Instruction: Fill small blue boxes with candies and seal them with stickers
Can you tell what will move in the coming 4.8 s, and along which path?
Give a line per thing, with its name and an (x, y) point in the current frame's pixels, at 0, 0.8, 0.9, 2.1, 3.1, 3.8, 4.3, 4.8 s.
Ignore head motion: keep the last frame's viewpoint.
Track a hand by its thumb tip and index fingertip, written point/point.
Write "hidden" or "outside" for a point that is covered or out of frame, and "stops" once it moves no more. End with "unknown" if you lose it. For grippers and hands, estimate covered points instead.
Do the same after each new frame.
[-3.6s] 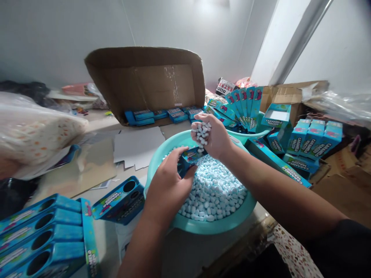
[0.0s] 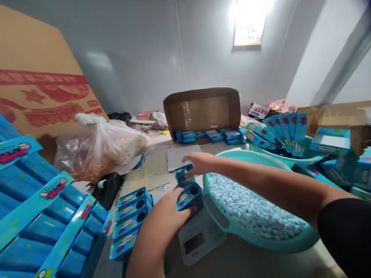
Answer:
small blue candy box: (184, 175) (199, 172) stops
small blue candy box: (190, 198) (225, 163) (221, 163) (227, 166) (228, 165) (224, 164) (228, 166) (226, 166)
left hand: (192, 208)/(191, 192) (228, 161)/(215, 155) (225, 164)/(213, 157) (230, 170)/(220, 161) (231, 170)/(223, 162) (229, 171)/(221, 163) (228, 171)/(218, 161) (228, 171)/(218, 162)
right hand: (189, 175)/(183, 162) (231, 189)/(227, 181) (232, 178)/(230, 171) (219, 146)/(217, 145) (227, 133)/(222, 143) (218, 165)/(219, 160) (228, 150)/(228, 148) (226, 155)/(226, 158)

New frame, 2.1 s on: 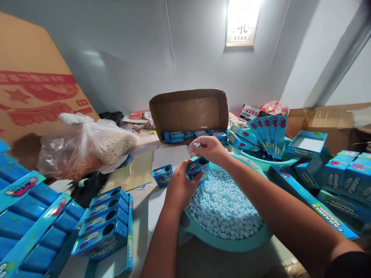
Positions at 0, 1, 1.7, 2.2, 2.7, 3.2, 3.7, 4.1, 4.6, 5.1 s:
right hand: (189, 149)/(190, 147) (193, 137)/(192, 145) (188, 167)/(190, 162) (201, 153)/(203, 150) (203, 157)/(204, 159) (211, 180)/(208, 176) unknown

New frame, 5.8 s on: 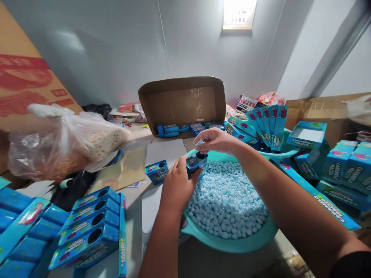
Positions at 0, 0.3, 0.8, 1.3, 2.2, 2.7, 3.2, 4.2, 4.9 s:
right hand: (195, 149)/(194, 145) (194, 148)/(195, 145) (194, 149)/(196, 146) (193, 152)/(196, 148) (192, 154)/(196, 149) (191, 147)/(197, 149) (190, 145)/(196, 151) (199, 156)/(193, 152) (195, 153)/(197, 155)

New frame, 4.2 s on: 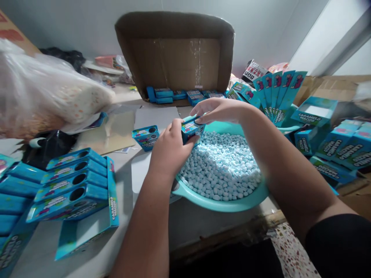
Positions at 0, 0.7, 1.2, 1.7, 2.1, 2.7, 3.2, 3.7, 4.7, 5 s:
small blue candy box: (192, 130) (192, 131) (193, 129) (185, 123) (134, 146) (142, 160) stops
left hand: (196, 137)/(185, 125) (195, 137)/(185, 126) (195, 137)/(186, 127) (191, 129)/(180, 117) (134, 148)/(126, 132) (116, 158)/(120, 152) (119, 177)/(122, 174) (118, 180)/(120, 184) (148, 151)/(148, 144) (142, 149)/(139, 137)
right hand: (195, 122)/(189, 118) (191, 118)/(192, 122) (194, 113)/(192, 119) (192, 138)/(197, 137) (194, 148)/(196, 137) (197, 150)/(197, 144) (197, 150)/(196, 143) (198, 149)/(195, 141) (184, 136)/(182, 131) (154, 138)/(151, 135)

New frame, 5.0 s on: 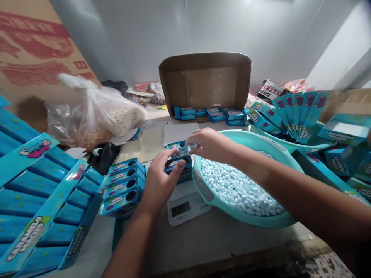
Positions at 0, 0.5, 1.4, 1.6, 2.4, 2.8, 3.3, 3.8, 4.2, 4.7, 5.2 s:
left hand: (184, 160)/(179, 150) (190, 166)/(184, 155) (189, 169)/(177, 156) (190, 171)/(174, 163) (185, 169)/(175, 168) (186, 169)/(179, 166) (186, 169)/(185, 164) (186, 169)/(183, 163) (183, 166)/(179, 161) stops
right hand: (190, 151)/(187, 148) (186, 160)/(182, 162) (185, 162)/(179, 163) (185, 162)/(180, 164) (213, 163)/(206, 157) (212, 169)/(204, 163) (214, 172)/(206, 165) (213, 171)/(207, 166) (212, 162)/(211, 164) (191, 150)/(188, 150) (187, 153)/(184, 152)

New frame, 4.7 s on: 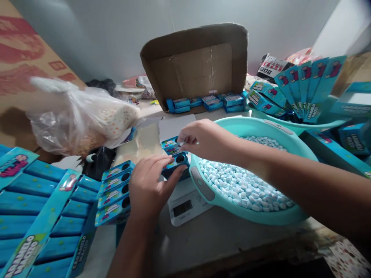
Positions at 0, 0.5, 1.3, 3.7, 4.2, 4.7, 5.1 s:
small blue candy box: (171, 145) (171, 145) (171, 145) (171, 145) (168, 148) (175, 170) (175, 170)
small blue candy box: (176, 166) (176, 168) (176, 167) (134, 225) (122, 230) stops
left hand: (182, 168)/(174, 162) (179, 167)/(172, 162) (183, 168)/(174, 153) (140, 175)/(134, 150) (173, 152)/(164, 150) (184, 155)/(172, 142) (177, 158)/(174, 143)
right hand: (184, 147)/(182, 147) (181, 151)/(177, 150) (214, 155)/(213, 155) unknown

